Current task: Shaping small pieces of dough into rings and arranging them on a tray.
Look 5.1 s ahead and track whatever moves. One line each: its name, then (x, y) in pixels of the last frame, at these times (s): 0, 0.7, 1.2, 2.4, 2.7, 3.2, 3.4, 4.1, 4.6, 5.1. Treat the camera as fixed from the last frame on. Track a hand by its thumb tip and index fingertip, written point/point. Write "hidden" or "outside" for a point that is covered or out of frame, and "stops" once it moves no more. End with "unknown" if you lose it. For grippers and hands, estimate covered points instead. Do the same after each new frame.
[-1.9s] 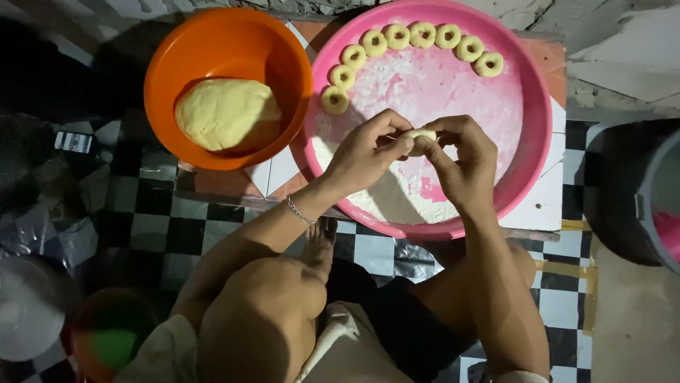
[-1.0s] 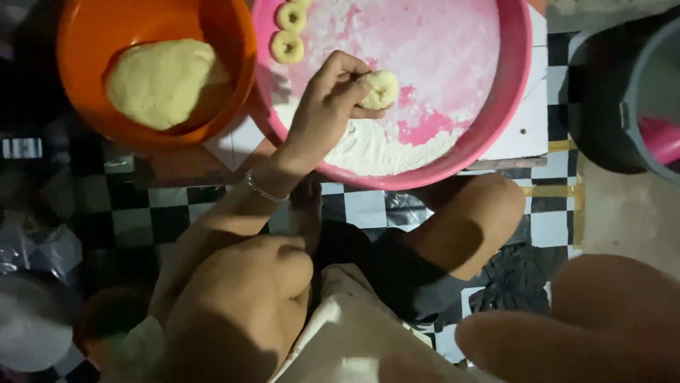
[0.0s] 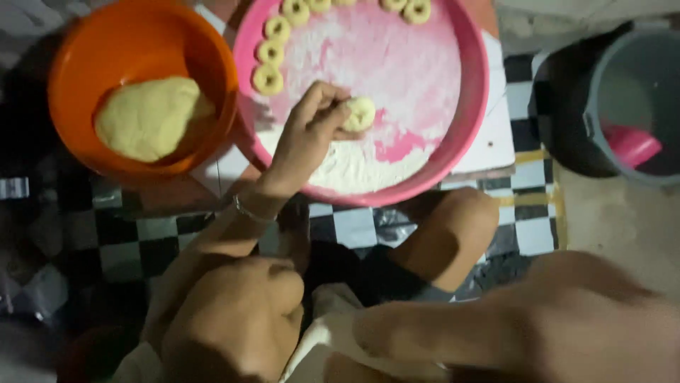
left hand: (348, 102)/(348, 93) (360, 116)/(362, 106) (357, 114)/(361, 109) (356, 119)/(362, 109) (353, 120)/(362, 109) (361, 126)/(363, 120) (356, 125)/(363, 101) (355, 124)/(362, 105) (355, 122)/(364, 120) (363, 125)/(368, 116)

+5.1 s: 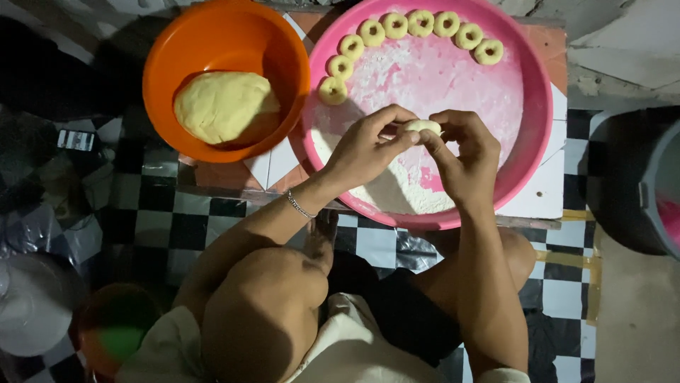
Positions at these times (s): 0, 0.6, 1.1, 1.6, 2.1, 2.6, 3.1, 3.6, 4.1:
right hand: (417, 134)/(433, 119) (422, 134)/(432, 119) (426, 134)/(429, 122) (427, 132)/(429, 123) (417, 134)/(431, 119) (418, 137)/(430, 120) (413, 137)/(426, 123) (422, 137)/(418, 127) (418, 136)/(436, 120)

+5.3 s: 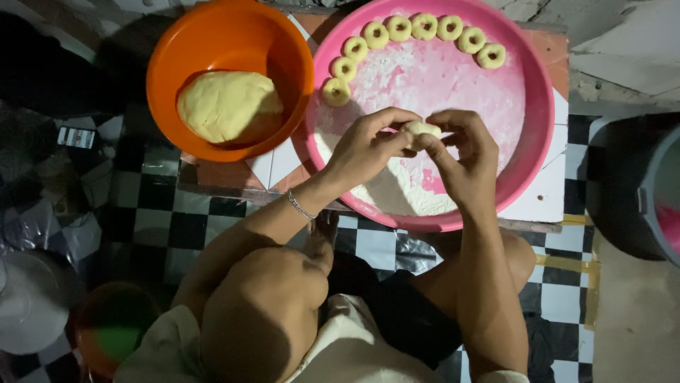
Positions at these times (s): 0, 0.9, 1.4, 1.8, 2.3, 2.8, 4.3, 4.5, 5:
left hand: (413, 131)/(423, 119) (418, 134)/(419, 126) (417, 129)/(422, 120) (419, 139)/(419, 133) (418, 136)/(416, 130) (420, 133)/(423, 126) stops

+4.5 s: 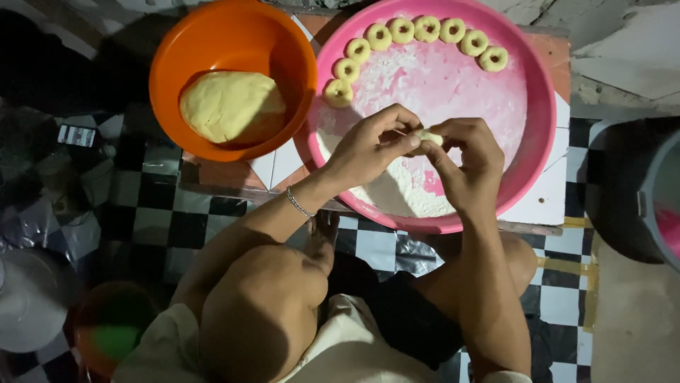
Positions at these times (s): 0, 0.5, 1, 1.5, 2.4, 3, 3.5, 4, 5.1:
small piece of dough: (427, 139) (427, 137) (426, 137) (428, 143) (419, 134) (419, 136) (429, 139) (424, 141) (414, 138)
right hand: (422, 142)/(435, 129) (424, 142)/(436, 129) (427, 139)/(433, 127) (430, 139)/(438, 130) (424, 137)/(430, 129) (432, 132)/(431, 129) (428, 136)/(438, 126) stops

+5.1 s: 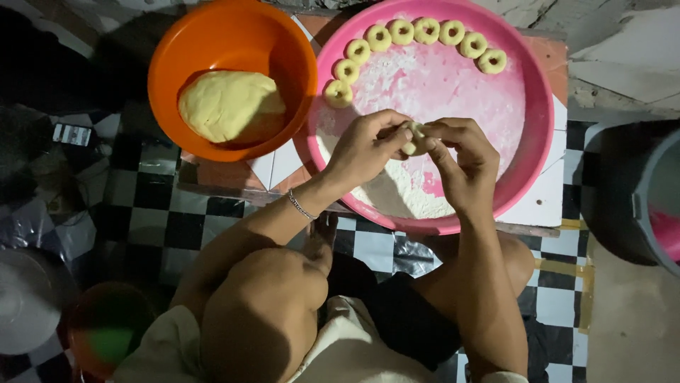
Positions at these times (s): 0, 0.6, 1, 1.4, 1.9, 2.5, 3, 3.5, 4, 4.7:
small piece of dough: (413, 138) (421, 138) (421, 138) (418, 140) (426, 134) (425, 138) (422, 139) stops
left hand: (411, 131)/(417, 125) (417, 135)/(412, 129) (418, 132)/(423, 126) (416, 129)/(419, 125) (420, 143)/(422, 128) (421, 138)/(421, 139) (416, 138)/(425, 129) (418, 136)/(422, 130) (412, 137)/(419, 132) (415, 138)/(417, 126)

